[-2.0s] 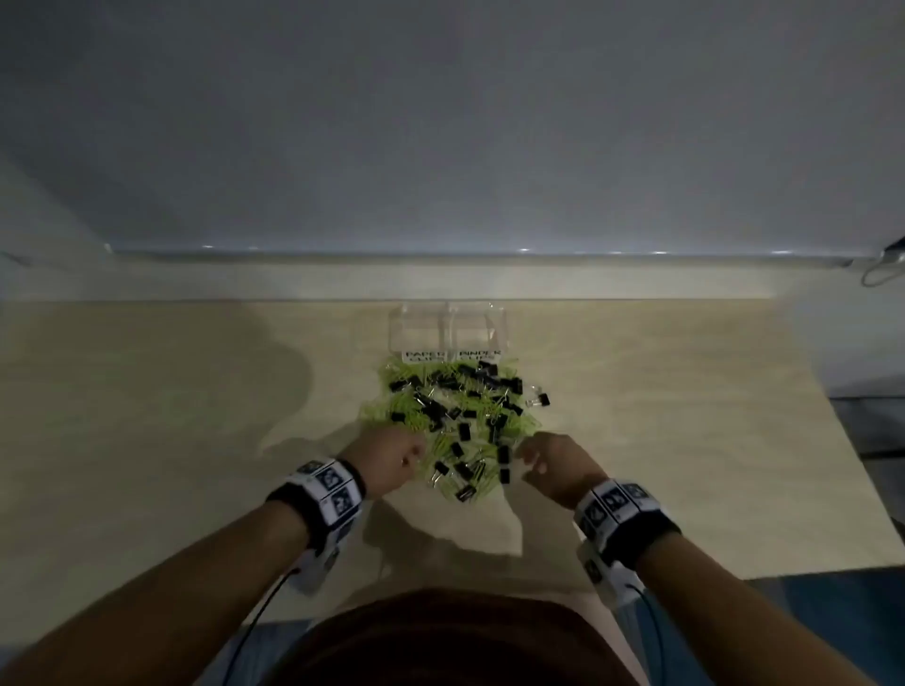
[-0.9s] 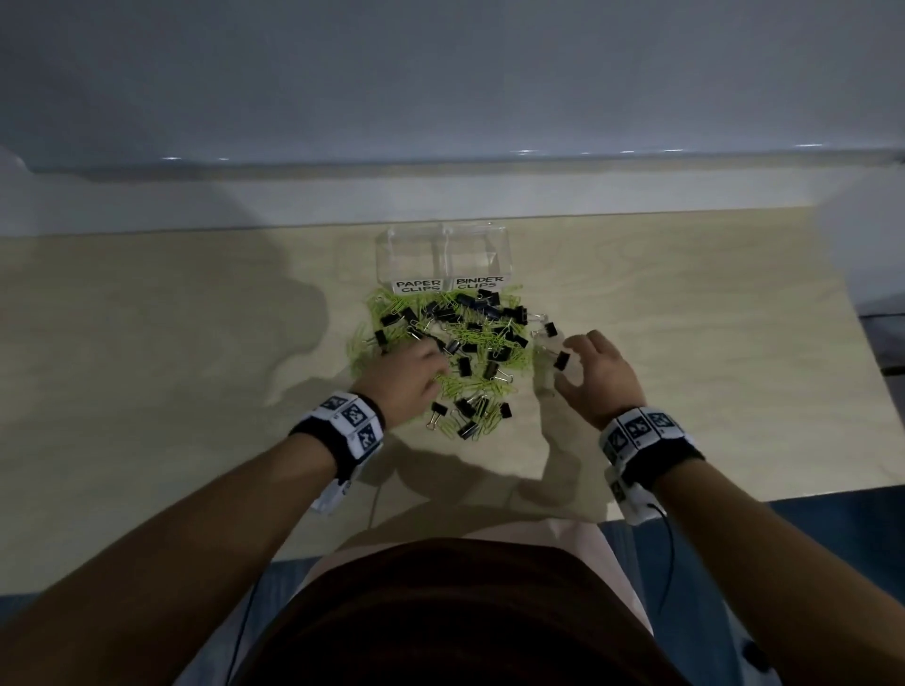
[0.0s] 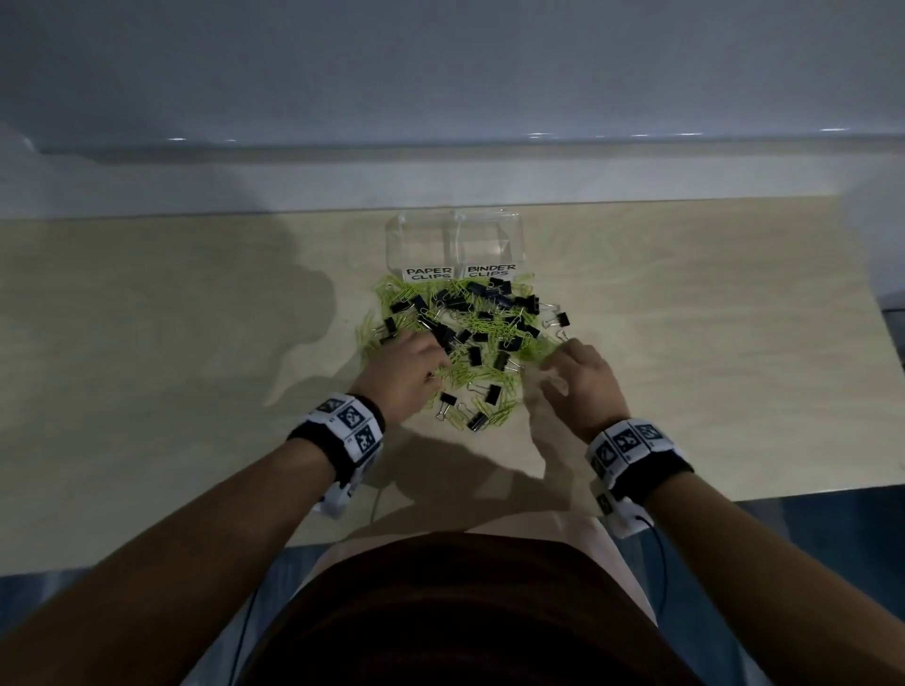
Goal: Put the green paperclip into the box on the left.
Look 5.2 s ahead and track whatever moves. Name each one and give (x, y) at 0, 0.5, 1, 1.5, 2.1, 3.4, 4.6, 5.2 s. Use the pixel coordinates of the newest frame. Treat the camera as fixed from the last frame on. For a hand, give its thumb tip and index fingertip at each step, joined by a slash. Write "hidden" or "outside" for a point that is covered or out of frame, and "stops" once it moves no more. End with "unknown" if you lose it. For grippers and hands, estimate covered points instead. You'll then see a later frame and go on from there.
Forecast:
black binder clip: (545, 385) (568, 371) hidden hidden hidden hidden hidden hidden
black binder clip: (492, 395) (503, 382) (550, 387) stops
bunch of green paperclips: hidden hidden hidden hidden (464, 386) (431, 245) stops
left hand: (445, 378)/(449, 360) (445, 394)/(448, 390) (479, 423)/(486, 419) (450, 409)/(450, 367) (456, 412)/(455, 367) (419, 254)/(419, 251) (447, 297)/(450, 289) (401, 371)/(422, 357)
right hand: (545, 387)/(544, 377) (494, 388)/(496, 382) (539, 402)/(541, 382) (489, 426)/(498, 386) (467, 419)/(470, 364) (453, 227)/(448, 220) (447, 311)/(456, 301) (505, 407)/(504, 395)

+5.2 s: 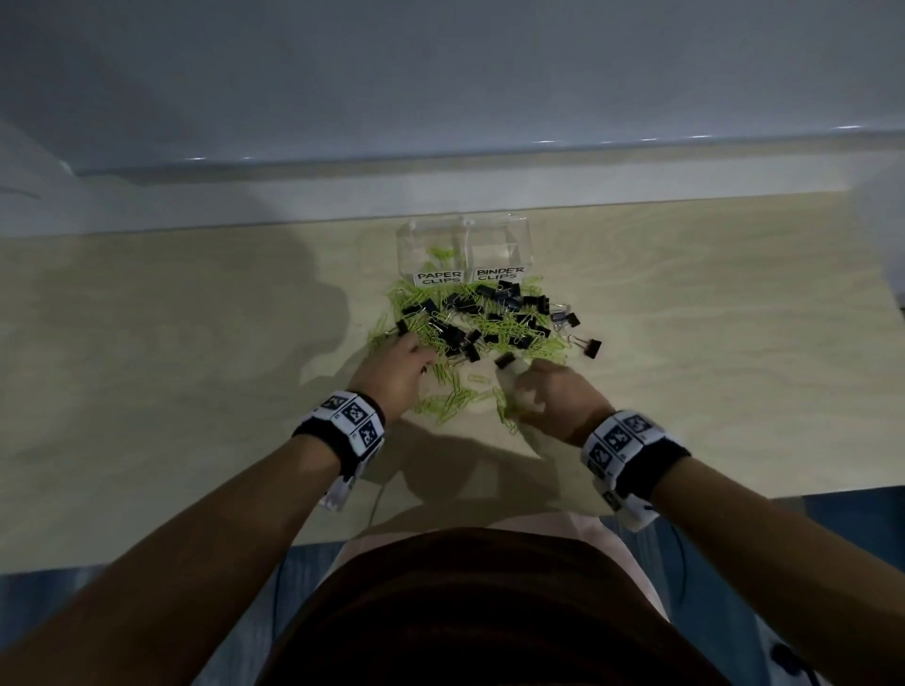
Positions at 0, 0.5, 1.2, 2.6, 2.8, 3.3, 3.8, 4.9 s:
bunch of green paperclips: (452, 402) (466, 394) (482, 283) (436, 259) hidden hidden hidden hidden
left hand: (414, 372)/(434, 359) (449, 407)/(467, 375) (442, 331)/(442, 328) (417, 363)/(423, 334) (422, 373)/(429, 343) (420, 410)/(419, 356) (417, 376)/(415, 378) (447, 365)/(453, 349)
right hand: (515, 407)/(515, 395) (489, 403)/(475, 379) (484, 291)/(482, 289) (451, 346)/(440, 333) (471, 345)/(456, 338) (432, 411)/(427, 369) (466, 380)/(466, 374) (477, 359)/(456, 353)

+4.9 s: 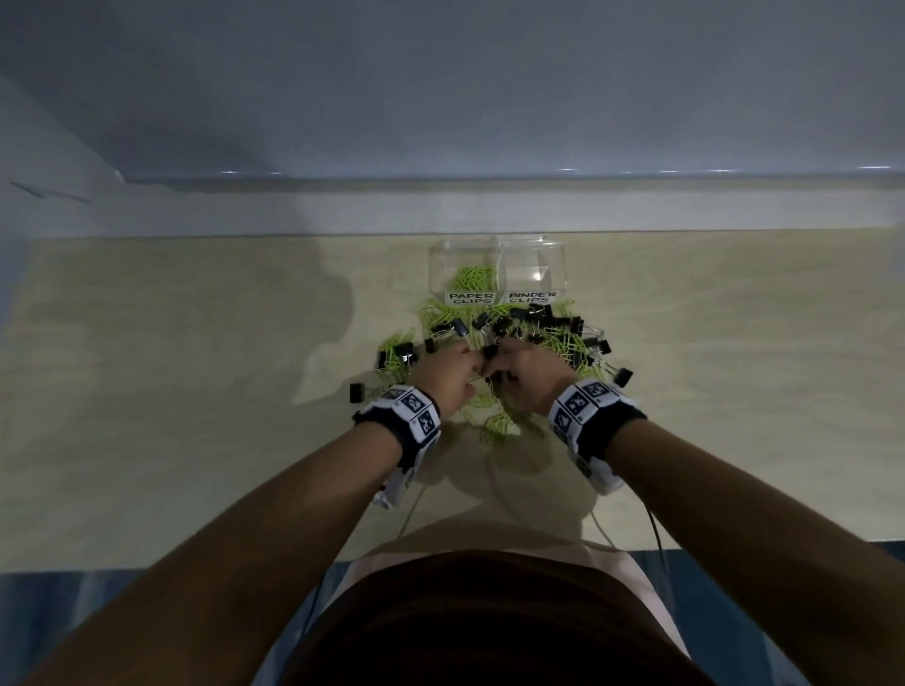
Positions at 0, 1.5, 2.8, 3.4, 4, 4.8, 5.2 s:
black binder clip: hidden hidden hidden (405, 350) (354, 331) hidden hidden
black binder clip: hidden hidden hidden hidden (384, 368) (382, 373) (339, 361)
bunch of green paperclips: hidden (462, 407) (485, 265) (469, 279) hidden hidden hidden
left hand: (475, 387)/(481, 371) (447, 434)/(445, 380) (461, 257)/(467, 243) (413, 364)/(406, 339) (370, 332)/(354, 338) (384, 379)/(385, 361) (337, 376)/(335, 358)
right hand: (506, 382)/(484, 375) (504, 433)/(498, 409) (499, 259)/(495, 255) (439, 357)/(422, 346) (476, 348)/(479, 328) (480, 370)/(463, 356) (408, 403)/(391, 390)

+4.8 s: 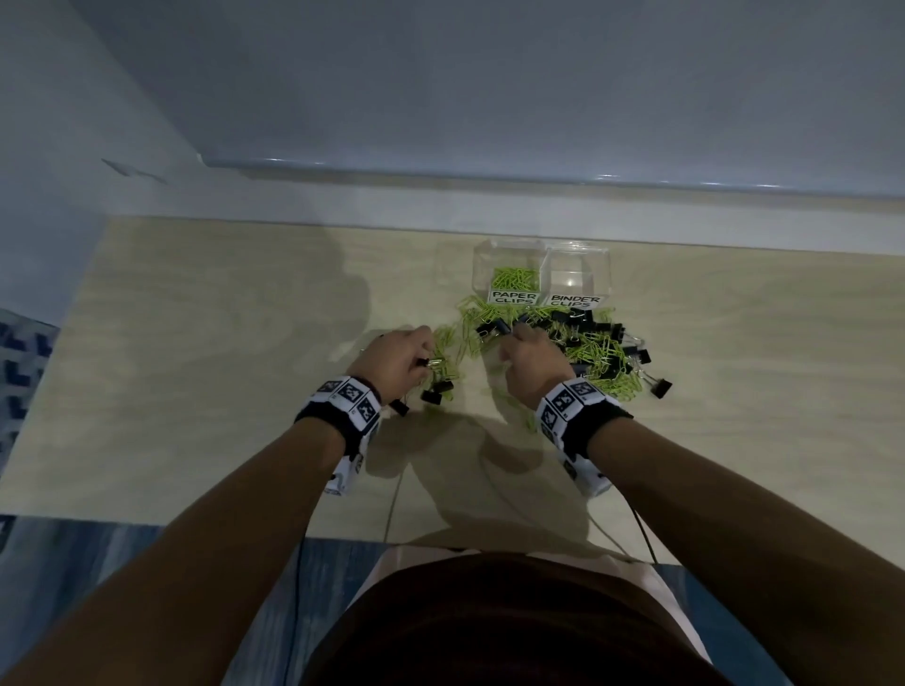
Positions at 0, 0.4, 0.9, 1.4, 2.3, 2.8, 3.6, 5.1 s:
black binder clip: (394, 380) (394, 380) (376, 390) (365, 387) stops
black binder clip: (423, 362) (382, 348) stops
black binder clip: (431, 396) (430, 399) (417, 415) stops
bunch of green paperclips: hidden hidden (442, 347) (441, 348) (503, 415) (506, 411) (511, 315) (517, 279)
left hand: (424, 368)/(427, 351) (380, 362)/(379, 344) (384, 394)/(386, 381) (443, 400)/(437, 392) (465, 410)/(466, 380) (502, 432)/(501, 397) (516, 320)/(515, 311) (477, 361)/(485, 339)
right hand: (519, 368)/(501, 353) (446, 393)/(430, 380) (514, 381)/(510, 374) (462, 374)/(436, 342) (566, 446)/(561, 412) (506, 438)/(515, 396) (553, 356)/(551, 352) (541, 371)/(541, 372)

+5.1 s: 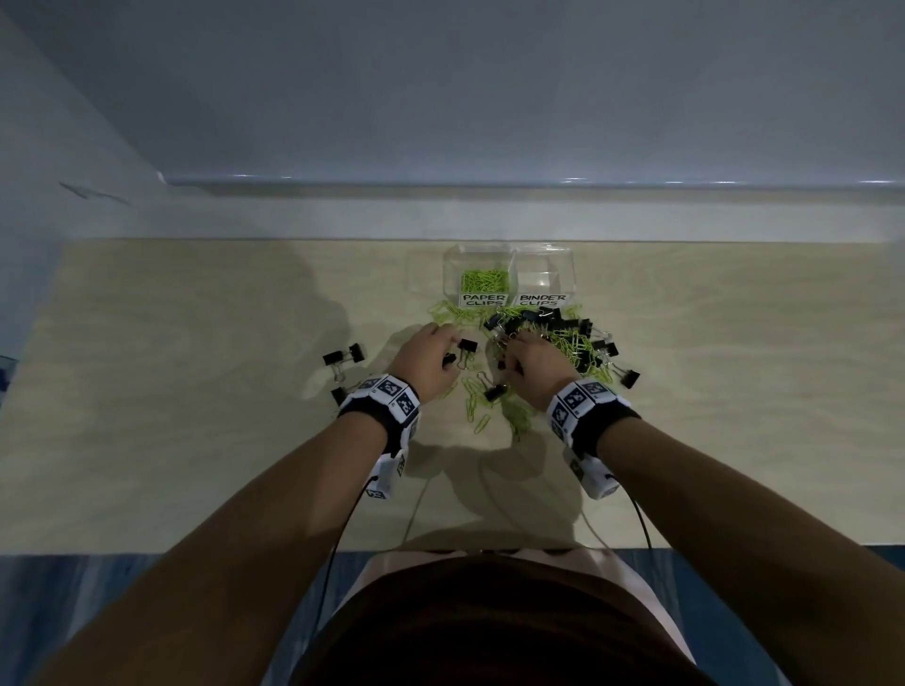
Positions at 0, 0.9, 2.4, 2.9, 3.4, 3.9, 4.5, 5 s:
black binder clip: (448, 359) (374, 332) stops
left hand: (451, 363)/(458, 341) (451, 345)/(461, 328) (425, 334)/(441, 295) (468, 430)/(461, 373) (456, 392)/(458, 384) (472, 324)/(472, 317) (443, 290)/(452, 291) (452, 404)/(456, 366)
right hand: (513, 369)/(513, 370) (550, 354)/(567, 335) (465, 378)/(457, 350) (497, 437)/(495, 379) (494, 398)/(477, 379) (514, 333)/(510, 330) (504, 296)/(488, 295) (495, 374)/(465, 359)

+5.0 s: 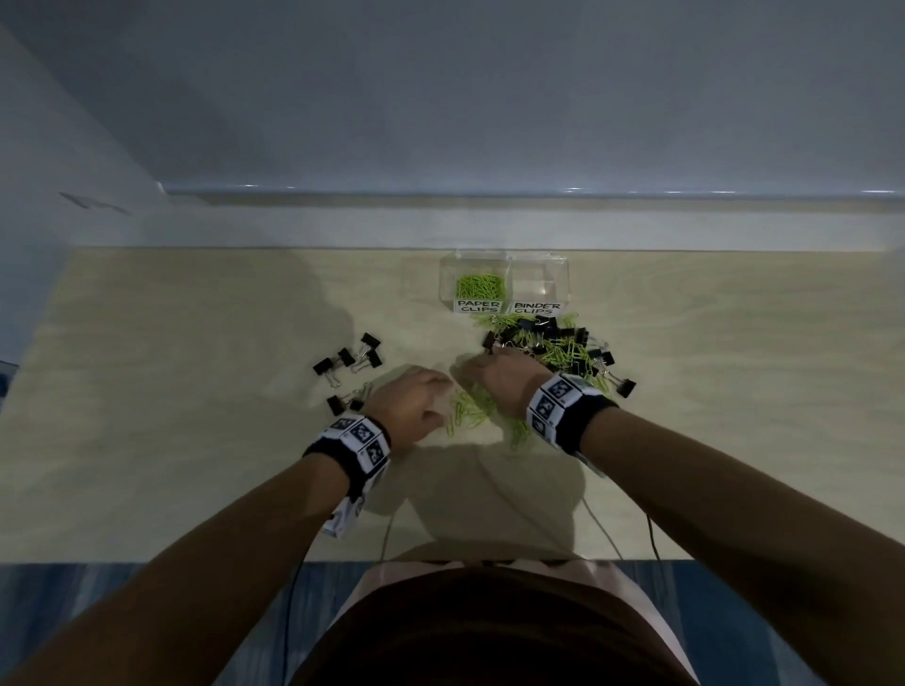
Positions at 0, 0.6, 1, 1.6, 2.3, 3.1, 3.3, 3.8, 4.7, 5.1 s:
bunch of green paperclips: (471, 405) (480, 405) (488, 399) (501, 374) (504, 286) (481, 287) stops
left hand: (447, 413)/(452, 374) (476, 432)/(470, 391) (472, 407)/(462, 412) (478, 354)/(471, 359) (474, 332)/(483, 323) (435, 349)/(432, 327) (442, 355)/(445, 335) (473, 381)/(470, 376) (400, 376)/(408, 368) (437, 372)/(439, 346)
right hand: (491, 383)/(461, 368) (491, 432)/(487, 380) (495, 409)/(488, 382) (523, 385)/(516, 376) (519, 287)/(507, 290) (537, 356)/(541, 343) (573, 363)/(577, 347) (520, 390)/(521, 375) (523, 388)/(529, 384) (569, 380)/(575, 365)

